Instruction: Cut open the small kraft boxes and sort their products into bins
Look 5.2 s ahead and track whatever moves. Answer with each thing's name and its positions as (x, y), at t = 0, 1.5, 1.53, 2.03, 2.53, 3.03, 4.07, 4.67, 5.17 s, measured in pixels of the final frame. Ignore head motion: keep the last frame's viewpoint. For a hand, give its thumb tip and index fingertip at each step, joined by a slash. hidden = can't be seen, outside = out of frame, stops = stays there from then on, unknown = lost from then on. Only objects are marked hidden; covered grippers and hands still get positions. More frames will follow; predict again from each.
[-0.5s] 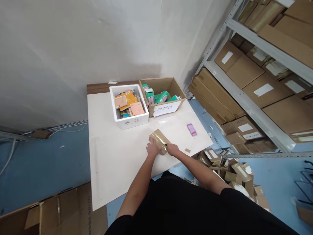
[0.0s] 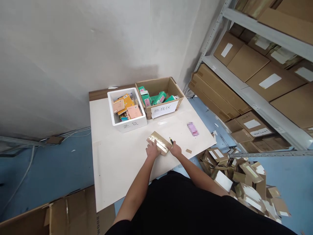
small kraft box with white label: (159, 143) (156, 144) (156, 144) (159, 145) (157, 147) (157, 145) (152, 145) (143, 145) (133, 152)
black and yellow utility knife: (172, 142) (178, 146) (177, 146) (163, 130) (167, 133) (174, 144) (163, 143) (154, 151) (146, 157)
left hand: (161, 151)/(155, 140) (160, 146)/(158, 141) (160, 146)/(158, 141) (152, 150)/(153, 144) (160, 152)/(156, 142) (159, 149)/(154, 142) (155, 156)/(150, 149) (143, 160)/(139, 151) (132, 157)/(128, 144)
right hand: (169, 146)/(173, 144) (173, 142)/(175, 146) (173, 141)/(175, 145) (159, 135)/(164, 133) (165, 134)/(168, 136) (169, 139)/(172, 145) (162, 136)/(162, 139) (151, 144)/(151, 147) (142, 151)/(144, 154)

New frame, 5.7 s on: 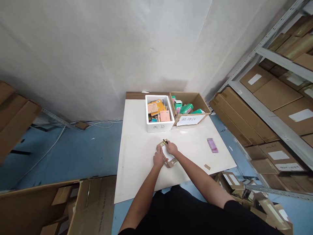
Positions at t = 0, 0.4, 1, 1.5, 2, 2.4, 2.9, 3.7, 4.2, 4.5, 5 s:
small kraft box with white label: (167, 154) (167, 153) (169, 152) (170, 150) (170, 148) (170, 148) (170, 149) (170, 149) (169, 150) (169, 152) (172, 152)
black and yellow utility knife: (166, 143) (164, 144) (183, 169) (182, 143) (188, 151) (188, 149) (188, 152) (180, 149) (182, 150) (185, 148) (191, 158)
left hand: (166, 159)/(162, 147) (167, 159)/(162, 147) (167, 157)/(163, 147) (171, 161)/(167, 152) (170, 154)/(169, 147) (170, 154)/(169, 147) (170, 155)/(169, 148) (165, 151)/(164, 146) (168, 153)/(172, 145) (170, 157)/(169, 149) (174, 159)/(174, 152)
right hand: (166, 144)/(167, 145) (164, 150)/(165, 148) (181, 169)/(182, 168) (178, 147)/(182, 146) (183, 145)/(185, 151) (182, 145)/(184, 152) (183, 150)/(185, 157) (174, 152)/(178, 152) (176, 152)/(180, 152) (178, 152)/(183, 151) (186, 150)/(188, 158)

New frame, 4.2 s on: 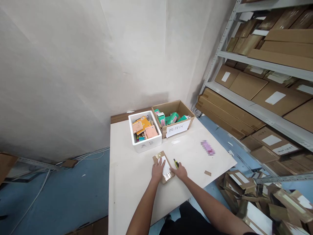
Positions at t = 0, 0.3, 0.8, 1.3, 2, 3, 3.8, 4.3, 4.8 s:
small kraft box with white label: (164, 167) (164, 169) (168, 169) (168, 169) (167, 167) (174, 170) (178, 168) stops
black and yellow utility knife: (176, 164) (179, 160) (187, 170) (187, 169) (189, 172) (193, 159) stops
left hand: (162, 171)/(166, 161) (166, 175)/(163, 166) (171, 175)/(170, 167) (170, 176)/(169, 168) (170, 175)/(169, 168) (173, 170)/(166, 169) (169, 172)/(161, 170) (178, 174)/(178, 174) (188, 185)/(185, 180)
right hand: (171, 167)/(176, 165) (174, 166)/(179, 163) (181, 162)/(185, 170) (180, 161)/(184, 168) (185, 168)/(190, 174) (176, 165)/(178, 156) unknown

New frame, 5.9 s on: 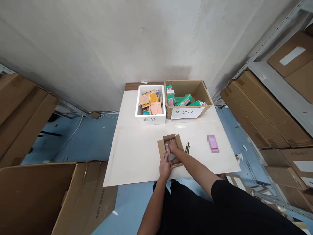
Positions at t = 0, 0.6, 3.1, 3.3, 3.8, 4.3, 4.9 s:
small kraft box with white label: (171, 151) (153, 144) (138, 147) stops
white translucent wrapping sheet: (170, 152) (171, 144) (174, 154) stops
flat peach product packet: hidden hidden (172, 142) (171, 135) (170, 124) (166, 124) (148, 109)
left hand: (174, 166)/(172, 166) (154, 159)/(153, 160) (171, 148)/(169, 140) (168, 142)/(165, 132) (174, 135)/(169, 126) (174, 135)/(170, 126) (140, 113)/(138, 108)
right hand: (168, 152)/(166, 142) (172, 136)/(169, 131) (175, 146)/(176, 140) (179, 141)/(179, 136) (178, 135)/(177, 128) (175, 138)/(172, 130) (152, 111)/(153, 106)

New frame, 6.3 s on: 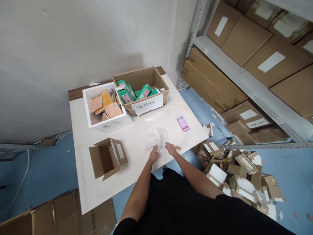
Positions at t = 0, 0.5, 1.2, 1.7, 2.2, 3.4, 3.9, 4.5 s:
small kraft box with white label: (109, 158) (108, 158) (115, 157) (139, 142) (202, 143) hidden hidden hidden
white translucent wrapping sheet: (158, 140) (133, 145) (118, 152) (140, 140) (197, 139) hidden hidden hidden
left hand: (159, 153)/(159, 146) (120, 167)/(120, 161) (113, 176)/(114, 174) (132, 163)/(134, 162) (194, 160)/(192, 159) (231, 164)/(237, 160) (174, 161)/(175, 152) outside
right hand: (163, 146)/(163, 144) (136, 148)/(137, 144) (119, 169)/(116, 164) (146, 160)/(144, 158) (203, 164)/(201, 161) (246, 177)/(249, 170) (192, 153)/(192, 144) (80, 216)/(65, 212)

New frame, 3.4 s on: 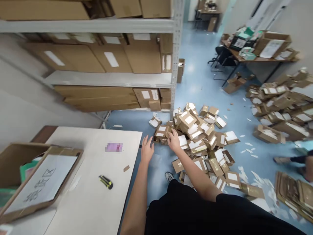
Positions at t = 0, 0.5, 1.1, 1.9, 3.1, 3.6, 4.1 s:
left hand: (152, 144)/(153, 137) (98, 208)/(92, 200) outside unknown
right hand: (169, 139)/(167, 133) (116, 175)/(107, 171) outside unknown

